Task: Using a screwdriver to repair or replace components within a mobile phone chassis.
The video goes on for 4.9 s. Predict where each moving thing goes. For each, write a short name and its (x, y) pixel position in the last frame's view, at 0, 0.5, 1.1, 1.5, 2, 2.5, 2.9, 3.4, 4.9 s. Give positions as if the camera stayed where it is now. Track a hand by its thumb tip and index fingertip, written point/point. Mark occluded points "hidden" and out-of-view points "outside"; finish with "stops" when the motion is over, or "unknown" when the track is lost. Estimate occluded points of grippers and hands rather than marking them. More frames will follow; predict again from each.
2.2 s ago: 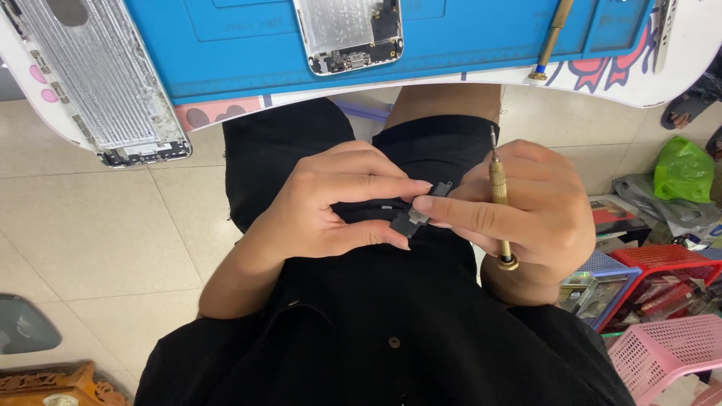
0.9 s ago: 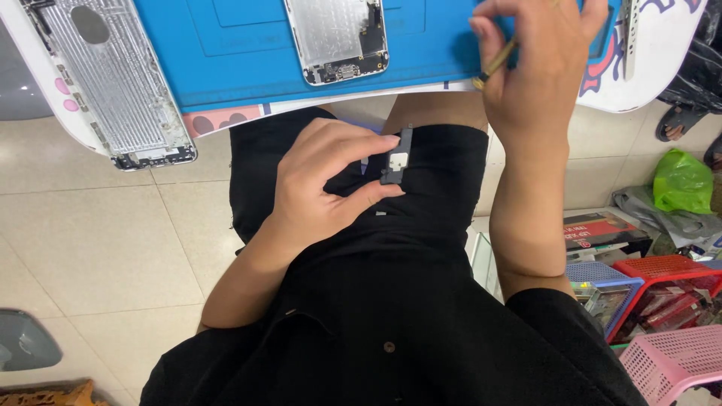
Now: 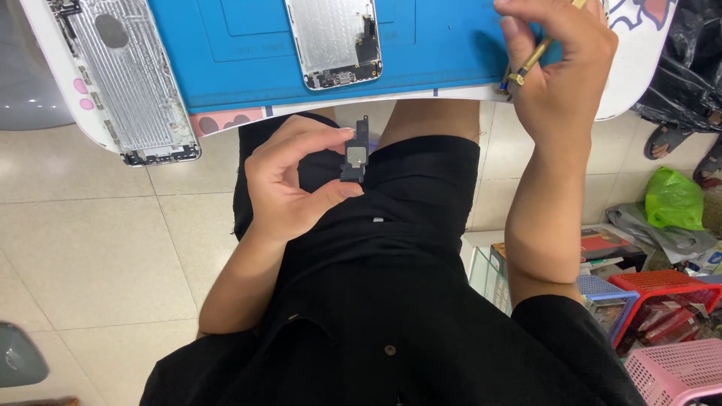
black speaker module: (357, 152) (361, 158) (363, 157) (368, 155) (370, 158) (365, 160) (354, 139) (342, 44) (399, 35)
brass screwdriver: (547, 41) (517, 41) (544, 38) (525, 48) (490, 31) (509, 19) (523, 73) (462, 48) (470, 34)
silver phone chassis: (332, 19) (332, 19) (332, 19) (332, 19) (332, 19) (332, 19) (332, 19) (332, 19) (329, 1)
left hand: (363, 193)/(345, 133) (368, 194)/(351, 138) (370, 193)/(355, 140) (373, 191)/(359, 136) (375, 196)/(362, 140) (371, 196)/(356, 143) (365, 171)/(344, 122) (351, 84)/(331, 27) (387, 100)/(365, 19)
right hand: (510, 31)/(502, 14) (500, 44)/(474, 29) (512, 27)/(510, 17) (489, 58)/(503, 61) (487, 30)/(476, 29) (506, 14)/(497, 16) (467, 81)/(491, 77) (415, 63)/(428, 60) (409, 33)/(448, 46)

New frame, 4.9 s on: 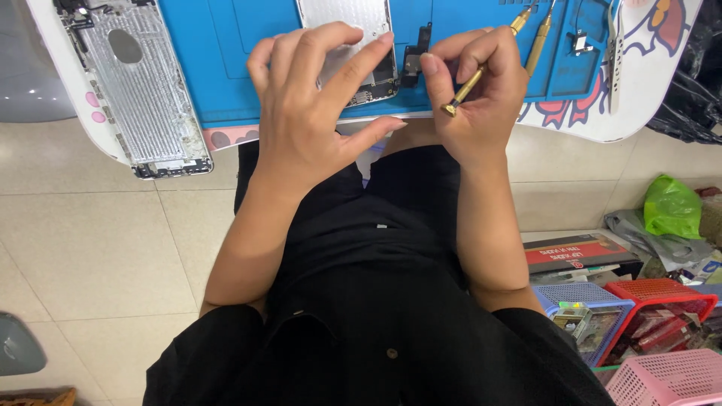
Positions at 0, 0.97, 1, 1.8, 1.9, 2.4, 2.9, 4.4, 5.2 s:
black speaker module: (414, 59) (387, 62) stops
brass screwdriver: (487, 63) (464, 58) (464, 58) (455, 67) (455, 68) (457, 70) (460, 71) (451, 74) (454, 68)
silver phone chassis: (345, 27) (351, 29) (351, 29) (350, 29) (350, 29) (349, 33) (351, 35) (354, 40) (350, 18)
left hand: (399, 126)/(382, 49) (374, 101)/(375, 76) (374, 100)/(377, 78) (372, 107)/(381, 86) (371, 105)/(380, 84) (369, 105)/(385, 81) (366, 104)/(380, 77) (368, 102)/(384, 80) (376, 100)/(385, 78)
right hand: (424, 57)/(464, 73) (400, 55)/(431, 70) (399, 56)/(429, 71) (405, 61)/(426, 79) (405, 62)/(426, 80) (401, 65)/(424, 78) (411, 66)/(431, 81) (408, 65)/(422, 79) (407, 66)/(421, 74)

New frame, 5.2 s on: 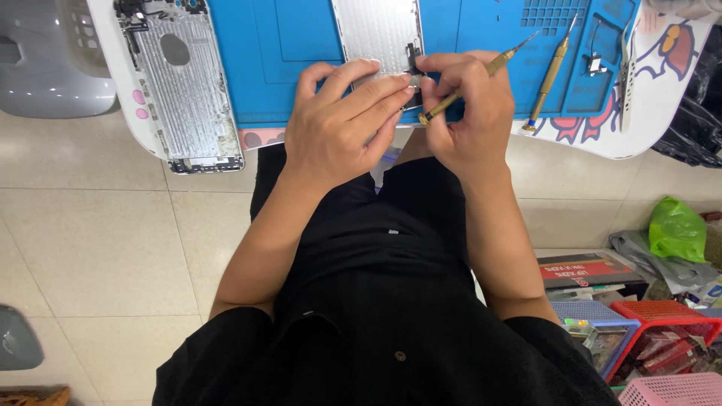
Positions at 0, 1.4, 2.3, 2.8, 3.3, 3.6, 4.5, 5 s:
brass screwdriver: (474, 81) (689, 95) (705, 121) (694, 90) (652, 81) (649, 80) (545, 105) (529, 129)
brass screwdriver with blue ring: (553, 71) (572, 103) (619, 74) (640, 61) hidden hidden (650, 86) (650, 86)
small metal component with thin cable: (594, 64) (594, 64) (594, 64) (594, 64) (594, 64) (563, 73) (472, 100) (455, 125)
left hand: (398, 109)/(408, 89) (409, 105)/(419, 90) (410, 108)/(420, 90) (409, 108)/(419, 90) (409, 105)/(420, 88) (408, 108)/(418, 89) (397, 117)/(422, 74) (406, 121)/(420, 90)
right hand: (428, 78)/(443, 86) (638, 65)/(662, 93) (653, 77)/(660, 117) (669, 52)/(676, 84) (594, 65)/(621, 88) (615, 60)/(627, 72) (490, 95)/(539, 97) (479, 127)/(521, 123)

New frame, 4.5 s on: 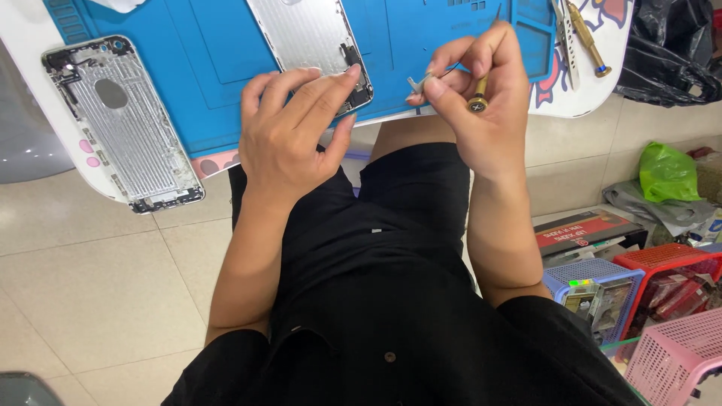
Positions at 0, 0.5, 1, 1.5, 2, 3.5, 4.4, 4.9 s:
brass screwdriver: (484, 77) (473, 103) (433, 169) (450, 221) (432, 205) (412, 125) (410, 121) (417, 82)
small metal component with thin cable: (420, 85) (411, 115) (378, 199) (396, 237) (379, 221) (321, 94) (331, 76) (333, 76)
silver phone chassis: (308, 30) (308, 30) (308, 30) (308, 30) (308, 30) (317, 68) stops
left hand: (345, 115)/(355, 69) (351, 117)/(355, 85) (384, 212)/(372, 197) (389, 246)/(391, 241) (373, 225)/(369, 215) (319, 102)/(308, 88) (338, 110)/(341, 87) (341, 113)/(340, 90)
right hand: (430, 77)/(477, 70) (425, 110)/(465, 99) (390, 193)/(426, 181) (402, 233)/(434, 229) (396, 223)/(409, 212) (363, 140)/(372, 136) (365, 136)/(375, 135) (375, 112)/(387, 102)

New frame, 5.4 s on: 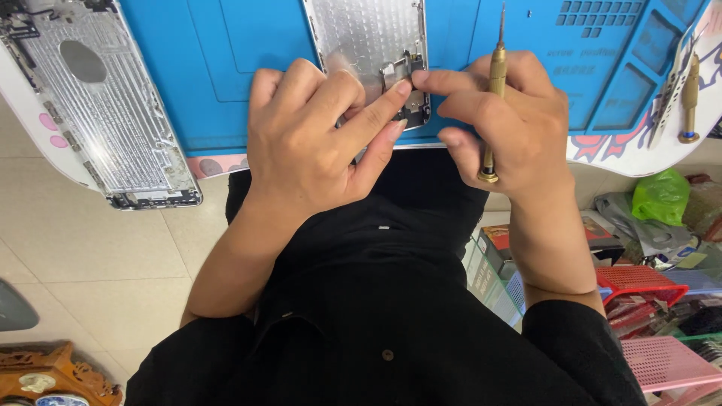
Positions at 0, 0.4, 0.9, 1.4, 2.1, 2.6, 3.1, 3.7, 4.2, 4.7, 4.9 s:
brass screwdriver: (494, 99) (496, 93) (495, 94) (500, 97) (501, 74) (504, 88) (493, 96) (488, 99) (490, 109) (503, 120) (503, 121)
small metal component with thin cable: (396, 71) (395, 68) (397, 66) (408, 66) (404, 43) (405, 54) (403, 67) (407, 70) (408, 73) (405, 78) (407, 79)
left hand: (391, 122)/(404, 89) (395, 129)/(409, 86) (407, 144)/(411, 96) (410, 166)/(409, 101) (402, 150)/(407, 78) (372, 106)/(382, 70) (390, 81)/(393, 61) (393, 83)/(398, 62) (394, 82)/(398, 64) (397, 84)/(397, 67) (401, 93)/(399, 75)
right hand: (432, 128)/(452, 114) (446, 102)/(454, 102) (444, 108)/(454, 106) (445, 119)/(453, 106) (460, 124)/(454, 101) (438, 114)/(453, 104) (439, 115)/(453, 109) (438, 112)/(449, 118) (443, 112)/(445, 112) (452, 110)/(461, 110) unknown

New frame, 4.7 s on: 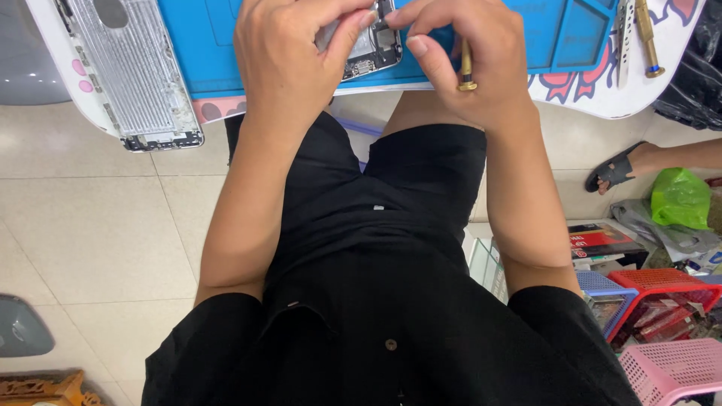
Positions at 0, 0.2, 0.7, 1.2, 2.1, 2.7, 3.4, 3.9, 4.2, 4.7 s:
brass screwdriver: (465, 39) (464, 39) (463, 37) (454, 33) (457, 34) (459, 31) (461, 24) outside (589, 23) (579, 10)
silver phone chassis: (344, 11) (344, 11) (344, 11) (349, 11) (344, 13) (345, 12) outside outside stops
left hand: (368, 16)/outside (370, 20)/(367, 3) (366, 18)/outside (369, 19)/outside (373, 33)/(379, 8) (372, 55)/(380, 15) (382, 63)/(384, 11) (379, 58)/(379, 12) (370, 50)/(379, 20) (373, 44)/(379, 18)

